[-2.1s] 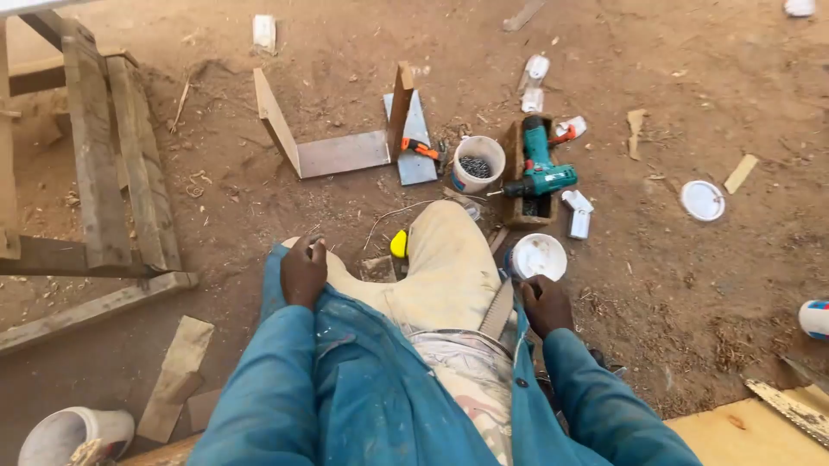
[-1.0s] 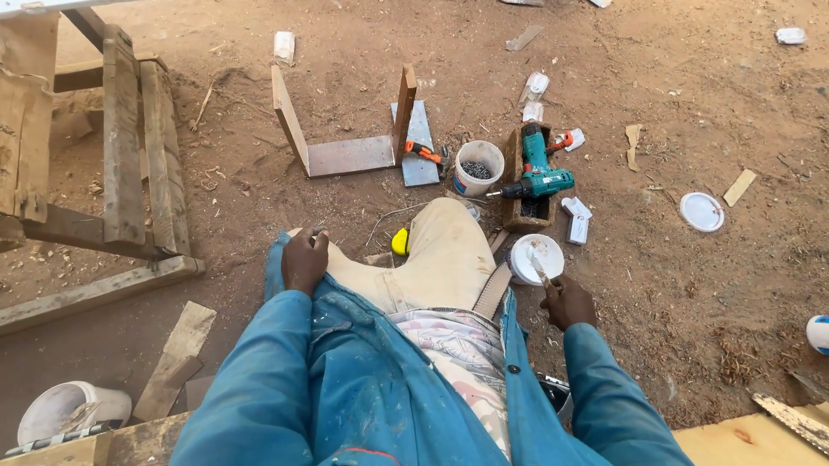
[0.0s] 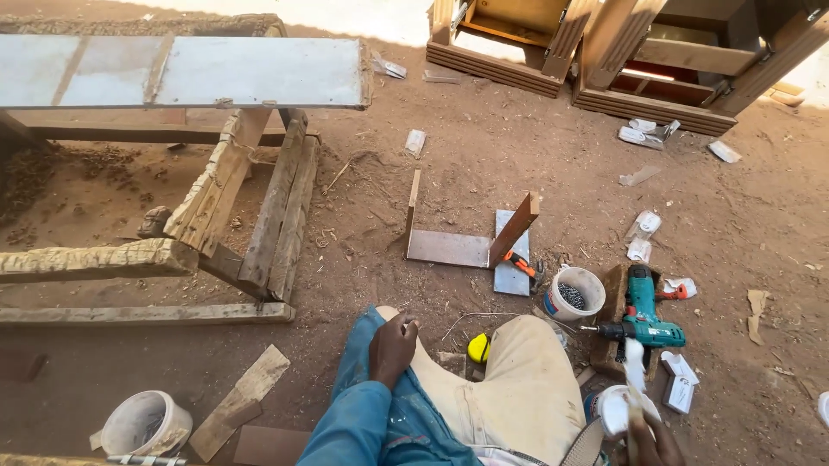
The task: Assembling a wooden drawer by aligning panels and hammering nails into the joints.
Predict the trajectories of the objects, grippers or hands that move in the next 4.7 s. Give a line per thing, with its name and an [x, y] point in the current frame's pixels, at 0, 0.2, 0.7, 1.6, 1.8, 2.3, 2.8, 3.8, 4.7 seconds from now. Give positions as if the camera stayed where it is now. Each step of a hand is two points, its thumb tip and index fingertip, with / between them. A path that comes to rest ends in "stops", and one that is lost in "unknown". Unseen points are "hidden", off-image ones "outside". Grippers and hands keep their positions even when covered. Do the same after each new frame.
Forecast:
wooden glue stick: [635, 371] [555, 274] [436, 186] [434, 190] [440, 193] [444, 171] [454, 209] [551, 198] [566, 216]
small bunch of nails: [408, 326] [410, 318] [413, 307] [411, 311] [411, 310] [410, 310] [413, 306] [410, 311] [416, 315]
left hand: [414, 324]/[413, 321] [414, 319]/[413, 317] [415, 308]/[415, 315] [414, 308]/[412, 315] [413, 307]/[413, 317] [415, 307]/[414, 314] [417, 304]/[415, 310] [415, 307]/[415, 313] [423, 312]/[417, 319]
right hand: [633, 401]/[622, 396] [568, 310]/[560, 299] [450, 207]/[452, 199] [455, 201]/[451, 193] [455, 211]/[452, 203] [464, 183]/[461, 173] [478, 227]/[470, 220] [565, 228]/[563, 217] [591, 237]/[584, 227]

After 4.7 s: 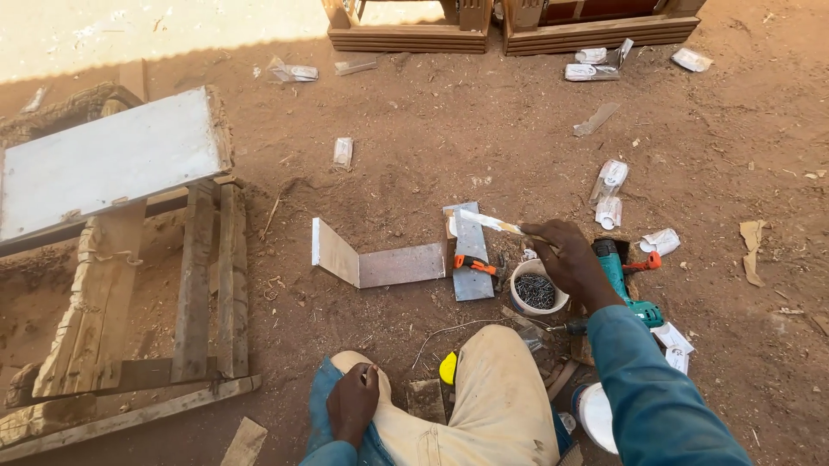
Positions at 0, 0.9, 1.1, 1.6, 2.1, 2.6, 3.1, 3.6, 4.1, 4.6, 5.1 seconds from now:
wooden glue stick: [497, 225] [490, 232] [476, 205] [551, 284] [644, 445] hidden hidden hidden hidden hidden hidden
rectangular wooden panel: [470, 251] [470, 251] [470, 251] [470, 251] [470, 251] [470, 251] [470, 237] [482, 238] [507, 270] [513, 259] [510, 269]
left hand: [372, 369]/[372, 373] [370, 368]/[371, 372] [369, 369]/[370, 373] [369, 367]/[368, 368] [368, 372]/[367, 374] [358, 368]/[365, 370] [359, 374]/[365, 381] [415, 320]/[410, 323] [462, 249]/[455, 263] [459, 253]/[454, 274] [470, 253]/[458, 268]
right hand: [531, 245]/[521, 233] [523, 247]/[513, 231] [509, 219]/[501, 205] [586, 325]/[580, 306] outside [547, 364]/[557, 355] [462, 302]/[491, 280] [501, 280]/[497, 279] [525, 305]/[516, 312] [524, 293]/[518, 300] [532, 297]/[518, 305]

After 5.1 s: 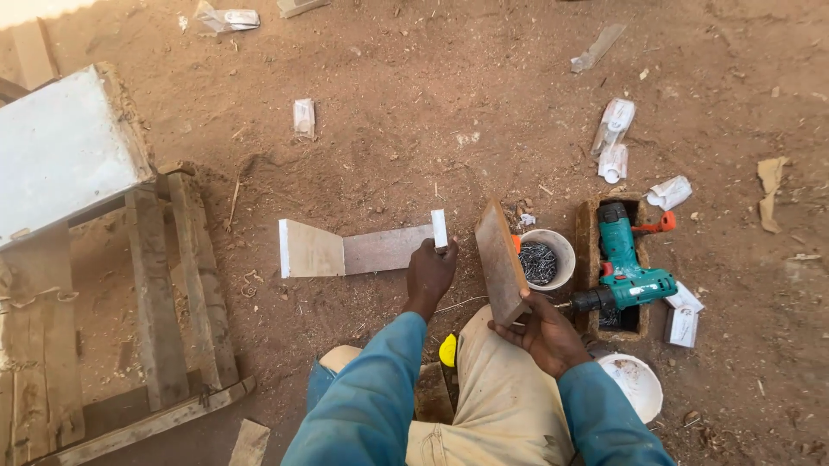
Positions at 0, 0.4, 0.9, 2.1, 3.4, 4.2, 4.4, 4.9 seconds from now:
U-shaped wooden drawer frame: [369, 250] [385, 265] [379, 270] stops
rectangular wooden panel: [501, 263] [531, 321] [437, 445] outside outside outside outside outside
left hand: [454, 240]/[441, 253] [456, 281]/[446, 283] outside/[436, 412] outside/[400, 449] [441, 464]/[444, 432] outside outside outside
right hand: [526, 289]/[510, 294] [563, 381]/[540, 348] outside/[489, 445] outside outside unknown

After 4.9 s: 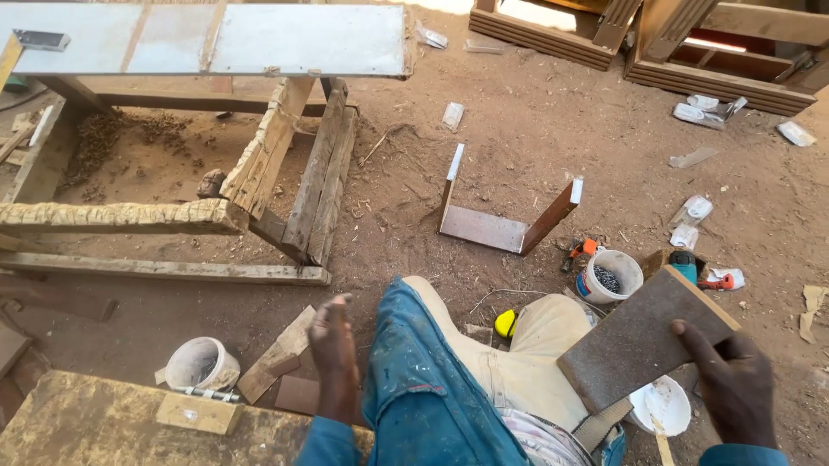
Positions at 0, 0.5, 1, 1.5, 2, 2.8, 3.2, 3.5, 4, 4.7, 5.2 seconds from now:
rectangular wooden panel: [646, 339] [607, 306] [611, 213] [625, 197] [535, 194] [518, 186] stops
left hand: [338, 302]/[349, 298] [505, 328]/[512, 331] [467, 244]/[462, 246] [455, 215]/[446, 222] [468, 216]/[447, 204] [471, 215]/[454, 191] [473, 218]/[456, 191] [472, 216]/[457, 192] [473, 217]/[456, 190] [472, 219]/[456, 191] [478, 216]/[462, 171]
right hand: [684, 330]/[692, 349] [611, 316]/[623, 309] [625, 228]/[621, 225] [632, 209]/[627, 211] [553, 211]/[548, 210] [543, 204]/[537, 203] stops

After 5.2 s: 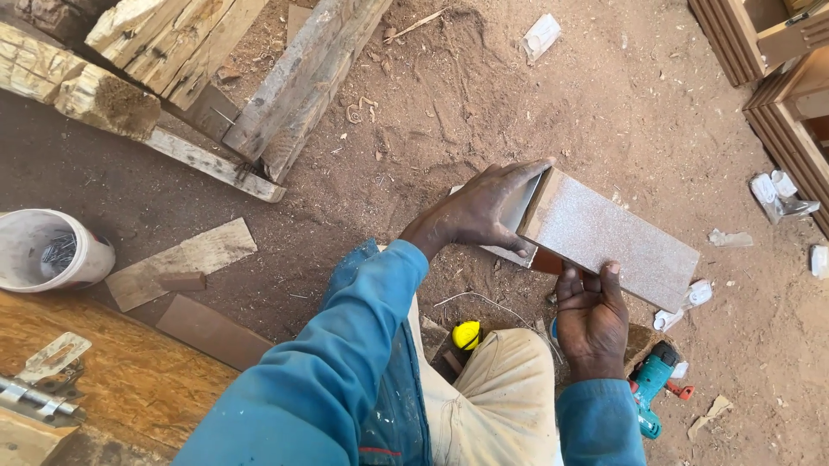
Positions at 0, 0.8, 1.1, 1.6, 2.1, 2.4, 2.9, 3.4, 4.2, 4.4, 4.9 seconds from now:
rectangular wooden panel: [609, 238] [611, 239] [620, 238] [634, 247] stops
orange-handled claw hammer: [597, 300] [597, 300] [597, 300] [597, 300] [597, 300] [597, 300] [597, 300] [597, 300] [763, 355] [752, 434] [687, 372]
small bunch of nails: hidden hidden hidden hidden [521, 403] [523, 428] [507, 406] hidden hidden hidden hidden
left hand: [530, 258]/[540, 164] [530, 259]/[538, 165] [536, 258]/[546, 162] [467, 298]/[473, 292] [531, 408]/[541, 373] [541, 426]/[549, 396] [505, 397]/[524, 369] [507, 371]/[518, 367] [560, 203]/[571, 195] [559, 211]/[566, 201] [553, 219]/[560, 210]
right hand: [618, 271]/[608, 268] [617, 273]/[607, 270] [622, 270]/[612, 268] [557, 354]/[540, 339] [524, 424]/[518, 423] [518, 435]/[512, 436] [521, 424]/[505, 426] [578, 348]/[568, 353] [741, 375]/[744, 367] [738, 429]/[724, 426] [660, 404]/[676, 375]

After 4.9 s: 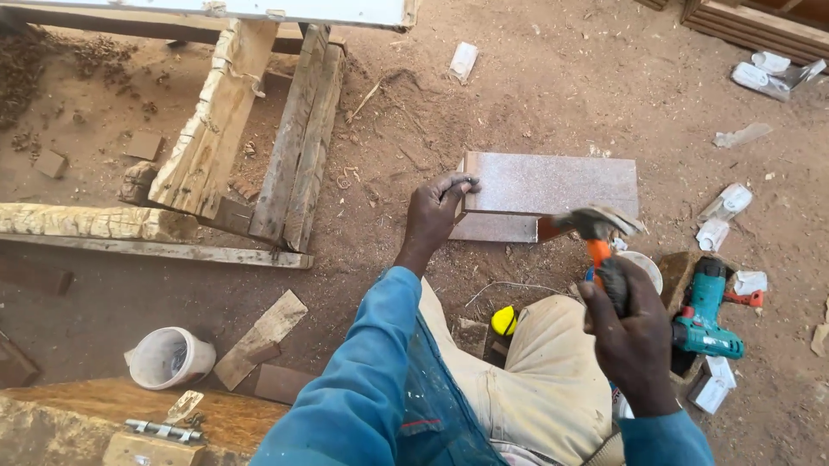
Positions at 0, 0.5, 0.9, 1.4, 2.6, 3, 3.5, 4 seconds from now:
orange-handled claw hammer: [601, 254] [542, 227] [525, 215] [503, 200] [515, 189] [482, 193] [500, 202] [501, 206]
left hand: [466, 185]/[472, 177] [465, 180]/[476, 179] [463, 180]/[472, 177] [466, 186]/[472, 183] [461, 185]/[466, 189] [460, 184]/[467, 179] [440, 194]/[447, 184] [471, 198]/[452, 189]
right hand: [587, 287]/[598, 261] [541, 261]/[552, 226] [530, 241]/[539, 206] [501, 232]/[509, 195] [511, 224]/[531, 182] [479, 232]/[491, 199] [494, 232]/[509, 199] [492, 234]/[511, 205]

